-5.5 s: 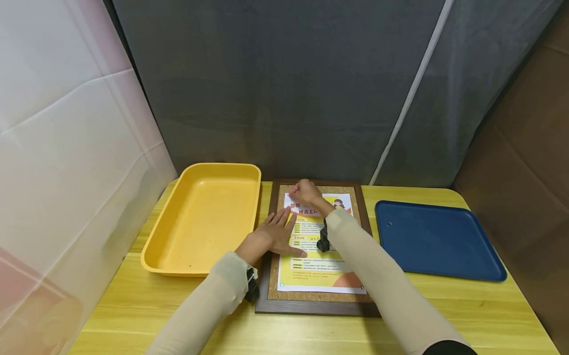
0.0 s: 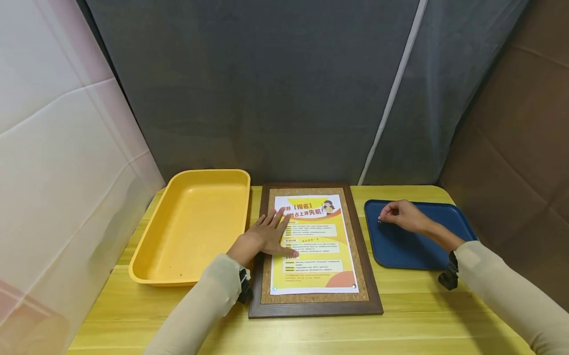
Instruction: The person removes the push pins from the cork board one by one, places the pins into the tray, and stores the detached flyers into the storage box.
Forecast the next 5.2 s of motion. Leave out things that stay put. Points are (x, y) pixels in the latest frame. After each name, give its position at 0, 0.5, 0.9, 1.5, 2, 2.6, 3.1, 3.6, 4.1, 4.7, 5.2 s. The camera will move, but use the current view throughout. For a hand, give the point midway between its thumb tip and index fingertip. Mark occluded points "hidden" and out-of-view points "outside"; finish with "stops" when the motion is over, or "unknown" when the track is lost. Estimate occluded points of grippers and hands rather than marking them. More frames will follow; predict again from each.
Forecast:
right hand: (368, 218) (373, 219) (375, 220) (375, 222) (374, 222) (376, 219) (370, 221) (360, 228) (352, 240) (344, 261) (342, 275)

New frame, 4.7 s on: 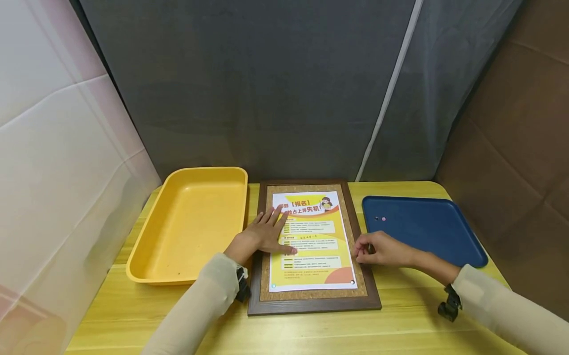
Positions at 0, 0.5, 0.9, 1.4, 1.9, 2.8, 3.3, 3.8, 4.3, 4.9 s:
right hand: (342, 258) (340, 271) (341, 277) (341, 278) (341, 280) (341, 281) (342, 281) (341, 282) (341, 280) (343, 270)

